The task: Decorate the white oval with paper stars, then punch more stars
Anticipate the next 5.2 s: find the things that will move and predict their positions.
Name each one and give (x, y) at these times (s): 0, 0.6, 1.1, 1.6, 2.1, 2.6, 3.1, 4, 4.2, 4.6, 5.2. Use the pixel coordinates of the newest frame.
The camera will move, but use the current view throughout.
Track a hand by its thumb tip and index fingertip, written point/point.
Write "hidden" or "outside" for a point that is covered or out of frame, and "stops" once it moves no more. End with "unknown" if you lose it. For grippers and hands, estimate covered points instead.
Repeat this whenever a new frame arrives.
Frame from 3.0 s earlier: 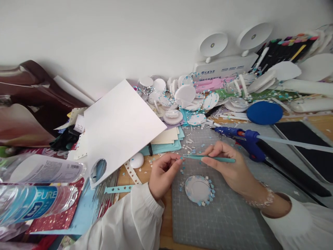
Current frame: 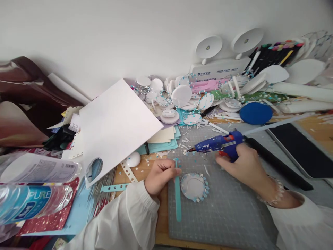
teal tweezers: (178, 191) (178, 191) (182, 192) (184, 186) (184, 186) (182, 187) (183, 188) (184, 187) (184, 185) (184, 181) (211, 169)
blue hot glue gun: (221, 144) (217, 149) (223, 160) (229, 165) (233, 153) (229, 153) (228, 154) (234, 135) stops
left hand: (182, 170)/(167, 179) (181, 168)/(167, 177) (188, 169)/(171, 179) (188, 165)/(173, 176) (189, 169)/(173, 177) (189, 171)/(172, 178) (190, 171)/(172, 178) (187, 166)/(168, 178) (183, 162)/(166, 176) (179, 158)/(163, 174) (179, 159)/(184, 172)
right hand: (219, 155)/(229, 157) (221, 153)/(226, 154) (214, 159)/(220, 159) (213, 162)/(222, 160) (220, 155)/(225, 158) (222, 157)/(221, 155) (220, 158)/(221, 157) (224, 142)/(237, 140) (232, 147)/(250, 148) (201, 181)/(193, 176) (206, 168)/(201, 168)

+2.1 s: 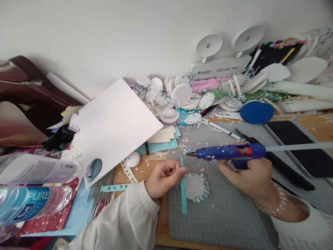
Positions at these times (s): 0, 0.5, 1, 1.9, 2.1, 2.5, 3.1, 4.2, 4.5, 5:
teal tweezers: (184, 187) (182, 188) (183, 188) (185, 188) (185, 185) (185, 182) (211, 169) (227, 172) (215, 183) (211, 185)
blue hot glue gun: (234, 153) (230, 153) (229, 154) (234, 134) stops
left hand: (189, 169)/(173, 177) (190, 171)/(172, 179) (190, 171)/(172, 179) (187, 166)/(168, 178) (183, 162)/(166, 176) (179, 158)/(163, 174) (179, 159)/(184, 172) (185, 162)/(182, 167) (185, 163)/(184, 166) (184, 163)/(180, 170)
right hand: (221, 154)/(226, 157) (222, 156)/(222, 155) (221, 157)/(222, 157) (225, 142)/(238, 139) (232, 147)/(251, 147) (202, 182)/(194, 176) (206, 168)/(202, 168) (216, 172)/(212, 174) (212, 182)/(205, 184) (210, 184)/(204, 187)

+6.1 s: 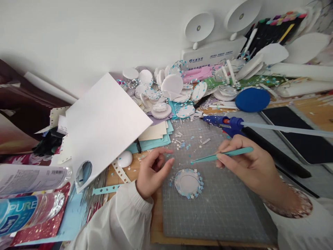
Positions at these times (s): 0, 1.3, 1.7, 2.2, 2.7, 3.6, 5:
teal tweezers: (223, 155) (217, 162) (216, 161) (212, 161) (210, 160) (205, 162) (215, 153)
left hand: (174, 159)/(174, 158) (180, 170)/(174, 179) (182, 171)/(175, 182) (181, 171)/(174, 182) (181, 172)/(175, 182) (183, 174)/(176, 185) (185, 174)/(181, 183)
right hand: (219, 153)/(227, 161) (214, 161)/(224, 166) (213, 161)/(223, 165) (210, 159)/(217, 162) (209, 155)/(213, 158) (203, 158)/(209, 161) (216, 148)/(223, 151)

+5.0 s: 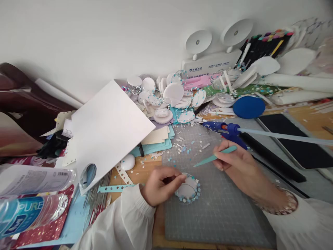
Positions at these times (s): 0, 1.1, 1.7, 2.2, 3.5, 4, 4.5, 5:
teal tweezers: (215, 157) (206, 152) (175, 137) hidden hidden hidden hidden hidden
white foam board with oval hole: (109, 130) (42, 98) (64, 114) (43, 116) (92, 127) (82, 130) stops
large blue paper sheet with punched edge: hidden (76, 143) (76, 143) hidden hidden hidden (191, 201) (191, 201)
left hand: (186, 177)/(183, 185) (43, 156)/(33, 133) (76, 157)/(67, 138) (61, 165)/(46, 147) (112, 152)/(114, 140) (88, 156)/(86, 145) (90, 156)/(95, 149) (93, 155)/(92, 149)
right hand: (216, 152)/(222, 155) (214, 155)/(219, 156) (161, 138)/(164, 148) unknown

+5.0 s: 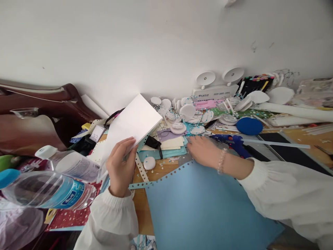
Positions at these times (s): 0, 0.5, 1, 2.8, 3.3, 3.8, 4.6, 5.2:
large blue paper sheet with punched edge: (203, 208) (203, 208) (203, 208) (238, 208) (238, 220) (237, 233) (228, 223) (227, 221)
green star paper punch: hidden hidden (152, 152) (301, 194) hidden hidden (214, 162) (215, 156)
left hand: (136, 146)/(136, 142) (138, 147)/(139, 142) (140, 147)/(141, 143) (154, 182)/(138, 156) unknown

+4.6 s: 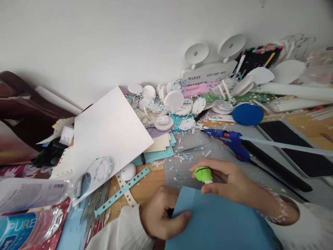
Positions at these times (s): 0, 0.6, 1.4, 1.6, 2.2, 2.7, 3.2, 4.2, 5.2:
large blue paper sheet with punched edge: (219, 224) (219, 222) (218, 229) (219, 233) (217, 235) (217, 236) (216, 239) (215, 243) (211, 238)
green star paper punch: (204, 174) (206, 164) (204, 178) (199, 183) (197, 185) (195, 186) (194, 188) (192, 191) (186, 188)
left hand: (193, 214)/(172, 217) (190, 194)/(187, 204) (189, 194)/(180, 205) (189, 196)/(183, 205) (189, 197)/(186, 205) (189, 197)/(183, 207) (190, 197)/(184, 208) (198, 206)/(182, 201) (194, 199)/(187, 184)
right hand: (198, 190)/(190, 173) (202, 178)/(196, 159) (199, 196)/(196, 177) (199, 194)/(192, 181) (195, 198)/(185, 180) (191, 202)/(187, 184) (193, 199)/(189, 188) (191, 198)/(186, 191) (190, 199)/(187, 187)

